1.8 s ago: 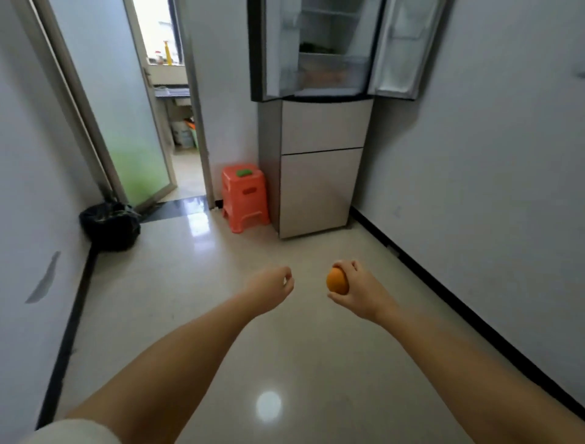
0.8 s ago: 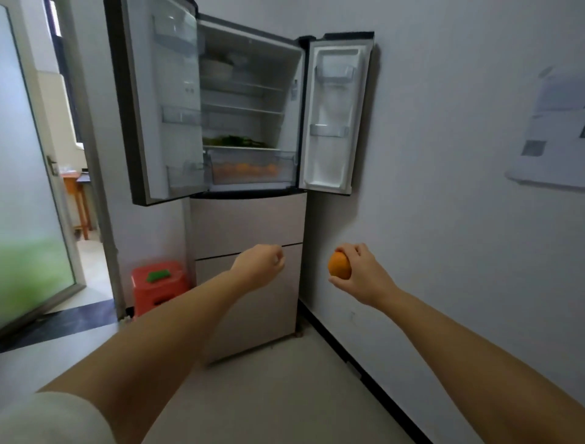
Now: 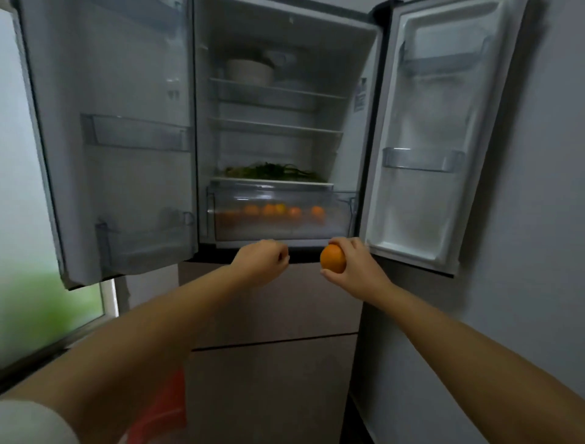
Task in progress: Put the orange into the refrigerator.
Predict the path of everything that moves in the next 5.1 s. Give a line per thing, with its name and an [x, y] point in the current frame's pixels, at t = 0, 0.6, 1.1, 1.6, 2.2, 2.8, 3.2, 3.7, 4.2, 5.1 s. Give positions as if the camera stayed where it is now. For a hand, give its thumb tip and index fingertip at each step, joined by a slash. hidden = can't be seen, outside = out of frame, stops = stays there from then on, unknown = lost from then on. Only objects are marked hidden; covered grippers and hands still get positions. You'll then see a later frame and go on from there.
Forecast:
orange: [333, 258] [294, 155] [268, 188] [257, 208] [267, 192] [267, 192] [267, 192] [267, 192] [267, 192] hidden
left hand: [286, 252]/[282, 260] [273, 158]/[272, 163] [261, 178]/[259, 178] [262, 178]/[260, 177] [268, 173]/[259, 175] [260, 183]/[255, 197] [260, 174]/[258, 170] [255, 175]/[253, 178] [258, 178]/[256, 177] [198, 287]/[192, 288]
right hand: [319, 270]/[327, 240] [291, 171]/[296, 152] [267, 208]/[262, 200] [258, 225]/[247, 217] [272, 184]/[274, 192] [301, 184]/[298, 189] [295, 179]/[291, 170] [287, 178]/[286, 172] [287, 181]/[288, 174] [237, 274]/[235, 269]

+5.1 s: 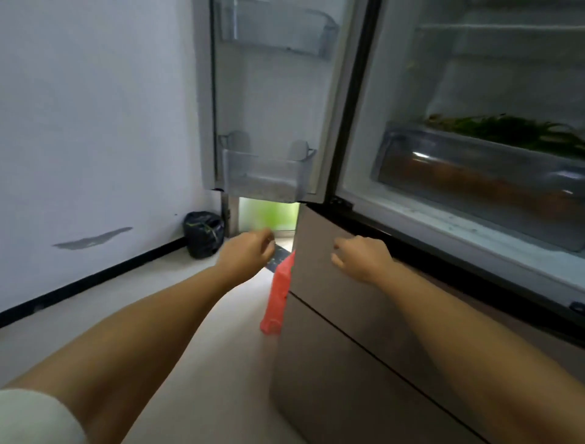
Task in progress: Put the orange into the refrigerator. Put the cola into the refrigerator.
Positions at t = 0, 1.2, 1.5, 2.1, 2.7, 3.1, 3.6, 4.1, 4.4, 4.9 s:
left hand: [274, 239]/[273, 237] outside outside outside outside outside outside outside outside outside
right hand: [331, 250]/[337, 243] outside outside outside outside outside outside outside outside outside

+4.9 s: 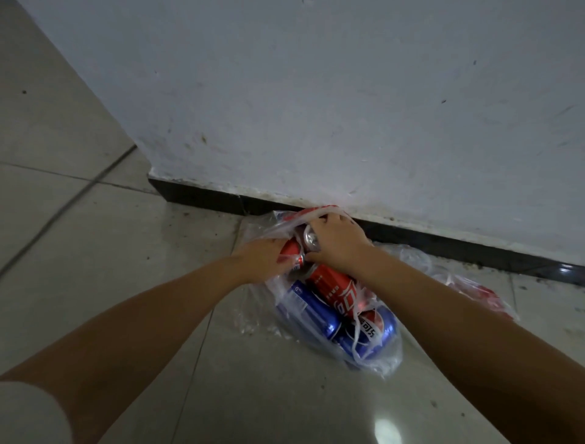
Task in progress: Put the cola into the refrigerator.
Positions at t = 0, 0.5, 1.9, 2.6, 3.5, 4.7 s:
red cola can: [335, 287] [338, 304] hidden hidden hidden hidden
red cola can: [315, 239] [350, 271] hidden hidden hidden hidden
left hand: [300, 264]/[303, 255] [313, 298]/[323, 289] unknown
right hand: [302, 253]/[308, 220] [336, 278]/[344, 262] unknown

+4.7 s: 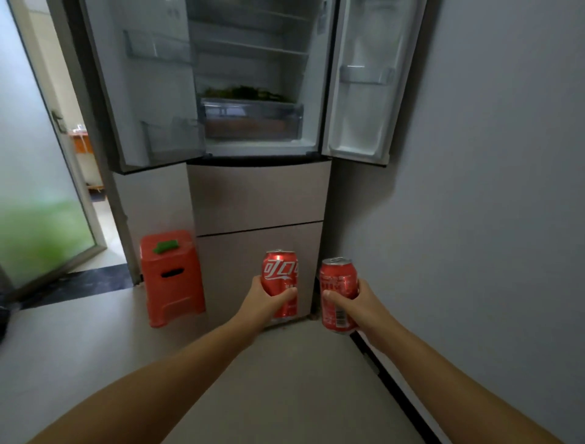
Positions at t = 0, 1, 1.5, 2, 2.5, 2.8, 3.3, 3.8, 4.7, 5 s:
red cola can: [280, 284] [197, 102] [167, 116] [170, 133] [169, 134] [167, 133] [173, 127] [173, 127] hidden hidden
red cola can: [338, 295] [215, 102] [178, 117] [181, 137] [177, 134] [175, 131] [173, 127] [173, 127] hidden hidden
left hand: [296, 289]/[274, 273] [211, 105]/[193, 90] [182, 114]/[158, 97] [185, 121]/[157, 109] [181, 120]/[159, 107] [176, 120]/[154, 104] [187, 134]/[164, 115] [156, 271]/[147, 275] unknown
right hand: [321, 292]/[336, 278] [215, 98]/[220, 79] [183, 111]/[184, 92] [182, 119]/[183, 105] [185, 122]/[178, 108] [186, 120]/[179, 112] [201, 131]/[191, 124] [172, 249]/[155, 251] outside unknown

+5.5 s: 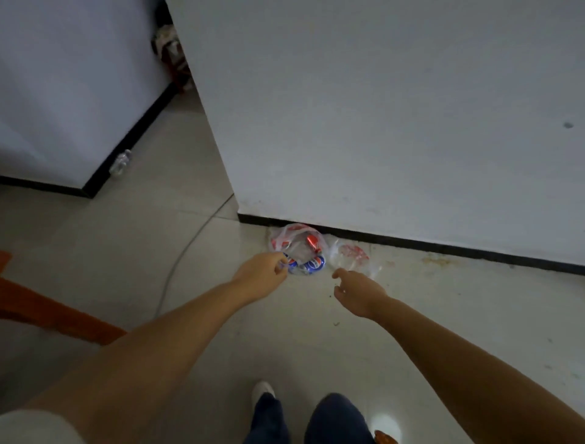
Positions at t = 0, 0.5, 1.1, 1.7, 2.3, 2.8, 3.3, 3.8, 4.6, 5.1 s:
clear plastic bag with red print: [298, 248] [298, 248] [296, 243] [292, 231] stops
red cola can: [282, 244] [282, 244] [285, 245] [288, 246] [292, 247] [292, 245] [299, 244] [299, 236] [336, 158] [458, 264]
red cola can: [314, 243] [314, 243] [313, 242] [313, 242] [311, 245] [312, 245] [312, 244] [313, 237] [369, 175] [467, 385]
left hand: [284, 267]/[286, 263] [295, 231]/[297, 230] [289, 243]/[288, 243] [285, 251]/[288, 243] [286, 243]/[293, 238] [298, 243]/[297, 246] [306, 240]/[296, 239] [302, 237]/[303, 230] [340, 158]/[344, 152] [451, 277]/[487, 259]
right hand: [334, 287]/[332, 273] [324, 241]/[320, 231] [312, 249]/[305, 243] [309, 250]/[318, 236] [312, 246]/[312, 235] [309, 241]/[308, 247] [306, 240]/[314, 244] [307, 235]/[316, 235] [358, 172]/[383, 175] [443, 352]/[506, 398]

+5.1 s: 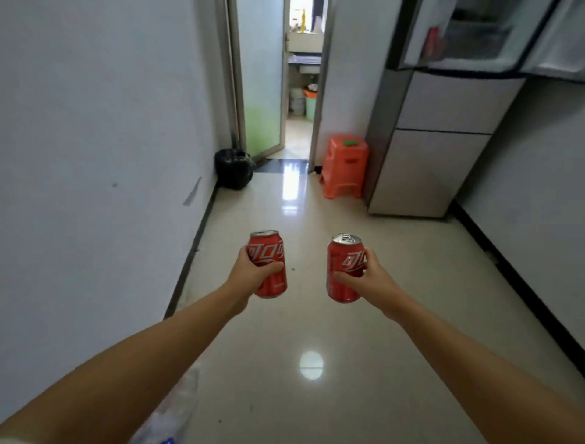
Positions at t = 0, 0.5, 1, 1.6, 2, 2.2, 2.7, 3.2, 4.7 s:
red cola can: [267, 264] [489, 206] [523, 130] [519, 72] [495, 17] outside outside outside hidden
red cola can: [346, 268] outside outside [562, 77] [522, 17] outside outside outside hidden
left hand: [282, 268]/[263, 248] [512, 213]/[484, 189] [541, 134]/[520, 117] [532, 74]/[518, 62] [506, 16]/[493, 6] outside outside outside [450, 159]/[444, 163]
right hand: [334, 277]/[347, 253] [574, 231]/outside [583, 137]/outside [555, 76]/[568, 67] [519, 17]/[525, 8] outside outside outside [438, 147]/[426, 144]

